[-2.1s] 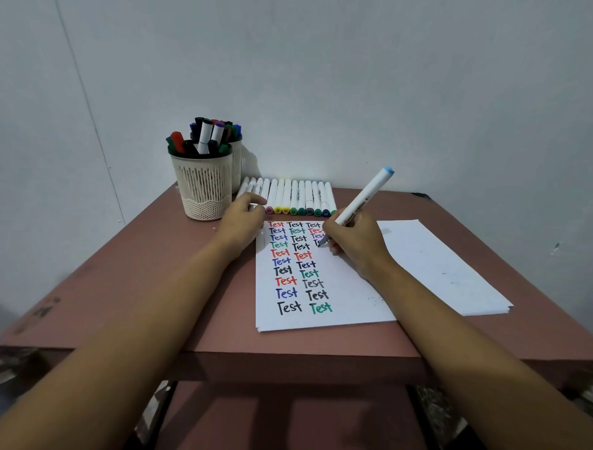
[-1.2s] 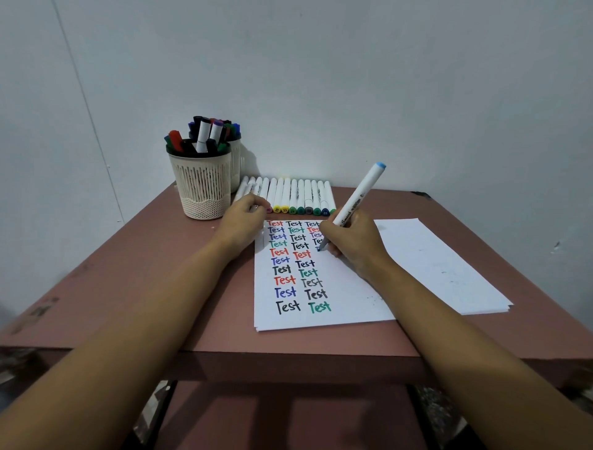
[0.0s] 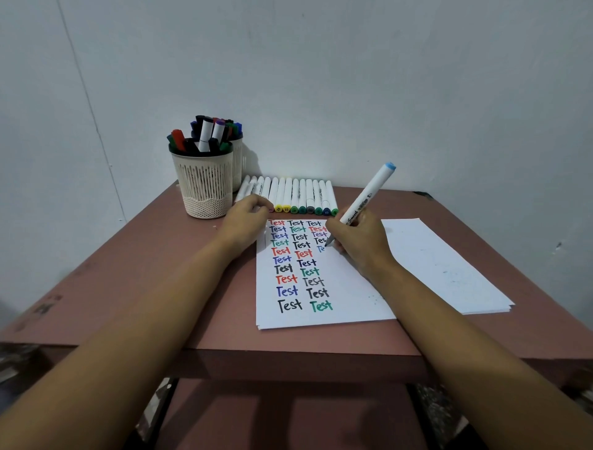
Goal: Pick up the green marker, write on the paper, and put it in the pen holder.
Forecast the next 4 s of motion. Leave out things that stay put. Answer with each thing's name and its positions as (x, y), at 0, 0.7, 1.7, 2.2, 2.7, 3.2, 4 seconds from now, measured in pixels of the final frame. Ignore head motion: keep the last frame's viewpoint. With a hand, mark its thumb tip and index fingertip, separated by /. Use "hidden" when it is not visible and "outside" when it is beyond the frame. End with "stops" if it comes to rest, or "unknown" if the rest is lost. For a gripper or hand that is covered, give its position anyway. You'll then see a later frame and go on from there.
white marker with light blue ends: (362, 200) (363, 198) (381, 198) (367, 200) (353, 201) (352, 199) (281, 185)
left hand: (262, 209)/(274, 207) (262, 209)/(275, 208) (286, 203)/(303, 195) (307, 223)/(309, 184) (312, 214)/(312, 228) (316, 211)/(308, 230) (262, 159)/(263, 161)
right hand: (326, 224)/(335, 221) (331, 220)/(340, 220) (343, 201)/(341, 204) (330, 204)/(330, 208) (324, 203)/(319, 208) (324, 202)/(320, 211) (344, 206)/(339, 202)

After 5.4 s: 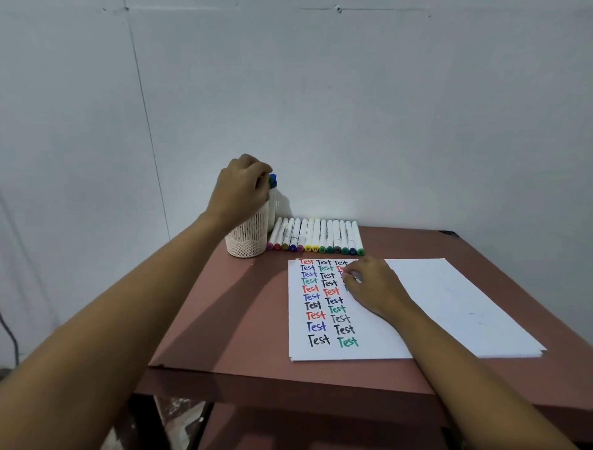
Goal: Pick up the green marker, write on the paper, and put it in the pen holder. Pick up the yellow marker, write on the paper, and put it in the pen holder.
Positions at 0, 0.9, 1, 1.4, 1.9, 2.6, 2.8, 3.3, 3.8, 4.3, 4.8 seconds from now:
white marker with green ends: (358, 238) (358, 238) (358, 238) (353, 233) (355, 227) (359, 250) (367, 251) (371, 249) (397, 249) (384, 253) (385, 253)
left hand: (262, 173)/(266, 169) (303, 253)/(302, 255) (303, 253)/(302, 255) (304, 252)/(304, 253) (304, 249)/(306, 238) (334, 260)/(333, 249) (340, 264)/(340, 251) (342, 259)/(339, 246) (289, 243)/(294, 247) stops
right hand: (345, 271)/(343, 265) (361, 248)/(367, 260) (371, 241)/(372, 246) (367, 246)/(368, 250) (384, 232)/(378, 240) (381, 225)/(371, 247) (349, 249)/(350, 258) (360, 241)/(358, 249) (361, 268)/(366, 267) (350, 273)/(358, 273) (349, 272)/(360, 273)

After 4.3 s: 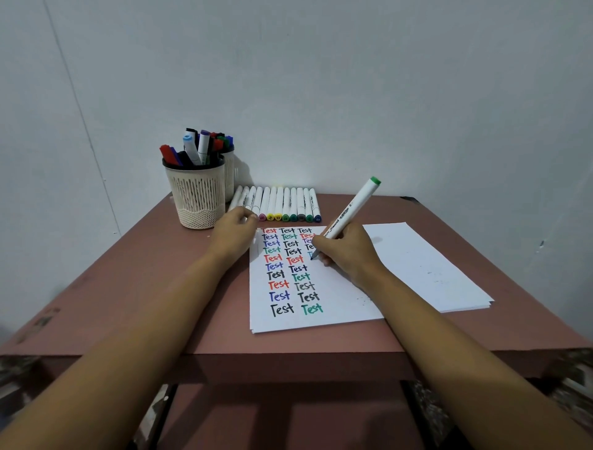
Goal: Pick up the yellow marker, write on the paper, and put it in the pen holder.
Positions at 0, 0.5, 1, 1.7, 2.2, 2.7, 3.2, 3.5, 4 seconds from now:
white marker with green ends: (348, 214) (349, 214) (350, 212) (353, 213) (356, 212) (356, 212) (376, 210) (370, 209) (356, 211)
left hand: (252, 213)/(256, 216) (253, 213)/(256, 216) (255, 215)/(259, 218) (255, 214)/(260, 219) (255, 215)/(259, 218) (255, 215)/(259, 217) (260, 203)/(277, 203) (294, 225)/(301, 202) (303, 239)/(309, 208)
right hand: (314, 240)/(322, 240) (313, 239)/(325, 239) (314, 237)/(326, 237) (317, 236)/(329, 235) (321, 233)/(333, 234) (322, 234)/(334, 235) (333, 217)/(336, 217) (332, 213)/(330, 215) (317, 220)/(315, 224)

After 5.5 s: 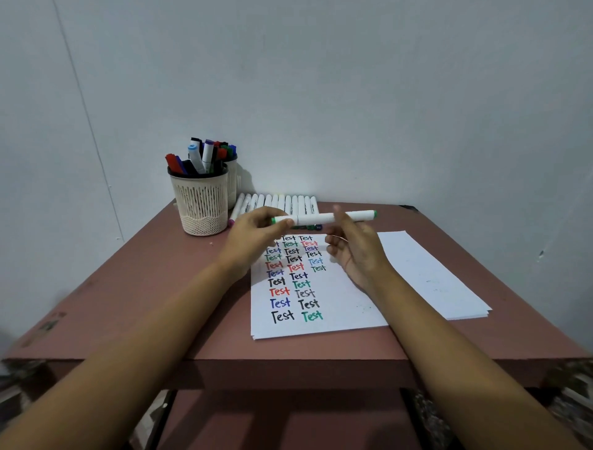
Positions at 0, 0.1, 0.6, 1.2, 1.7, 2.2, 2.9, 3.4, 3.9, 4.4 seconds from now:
white marker with green ends: (324, 218) (305, 212) (235, 152) (193, 133) (201, 145) (196, 155) stops
white marker with dark blue ends: (314, 205) (314, 205) (314, 205) (314, 205) (314, 205) (314, 205) (313, 207) (322, 196) (314, 229) (322, 226)
left hand: (290, 222)/(290, 219) (275, 208)/(277, 208) (229, 120)/(221, 110) (189, 109)/(184, 94) (204, 133)/(209, 127) (270, 237)/(269, 236) (272, 238)/(270, 229) (269, 229)/(268, 210) (288, 238)/(288, 221) (299, 240)/(295, 231)
right hand: (333, 207)/(328, 217) (348, 206)/(340, 216) (315, 247)/(312, 246) (314, 247)/(312, 243) (313, 247)/(311, 241) (313, 248)/(313, 243) (322, 221)/(322, 224) (352, 204)/(349, 212) (341, 223)/(339, 229) (316, 223)/(314, 235)

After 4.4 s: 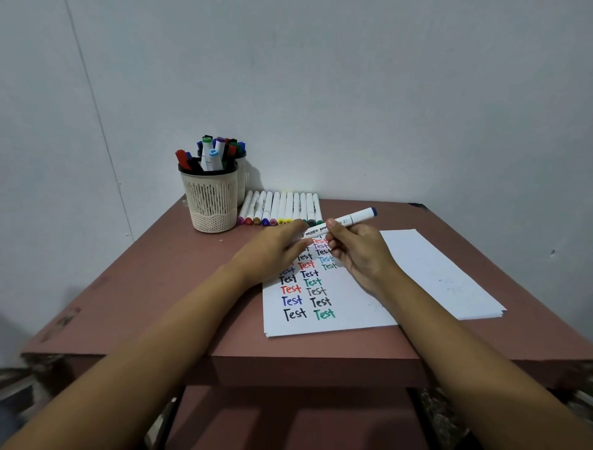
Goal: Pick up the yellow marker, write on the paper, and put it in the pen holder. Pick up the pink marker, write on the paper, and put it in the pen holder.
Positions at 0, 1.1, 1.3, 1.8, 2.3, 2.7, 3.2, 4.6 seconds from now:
white marker with dark blue ends: (335, 224) (374, 225) (371, 223) (368, 228) (369, 225) (378, 224) (371, 224) (372, 221)
left hand: (309, 238)/(306, 228) (253, 219)/(257, 221) stops
right hand: (327, 221)/(325, 233) (332, 246)/(341, 245) (332, 248)/(344, 247) (328, 254)/(338, 253) (329, 251)/(339, 250) (335, 238)/(347, 243) (335, 246)/(348, 249) (341, 243)/(355, 246)

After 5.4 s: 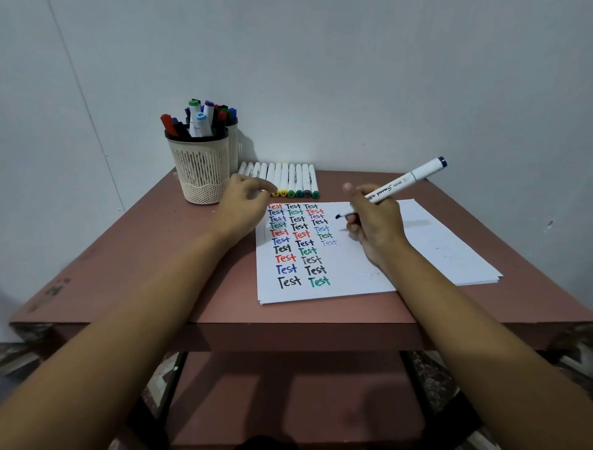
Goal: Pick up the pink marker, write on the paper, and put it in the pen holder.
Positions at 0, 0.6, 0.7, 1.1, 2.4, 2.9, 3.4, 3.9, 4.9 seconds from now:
white marker with dark blue ends: (395, 186) (367, 190) (366, 191) (352, 195) (289, 179) (224, 97) (186, 86) (195, 110) (197, 110)
left hand: (261, 188)/(276, 184) (300, 211)/(308, 167) (303, 211)/(308, 165) (309, 207)/(311, 190) (265, 166)/(266, 166) (199, 50)/(193, 35) (177, 51)/(172, 38) (177, 93)/(186, 86) (262, 202)/(262, 198)
right hand: (343, 186)/(354, 196) (332, 188)/(330, 190) (330, 189)/(329, 191) (322, 191)/(325, 202) (353, 188)/(350, 183) (335, 209)/(332, 212) (335, 210)/(331, 213) (335, 210)/(331, 211) (328, 187)/(329, 192)

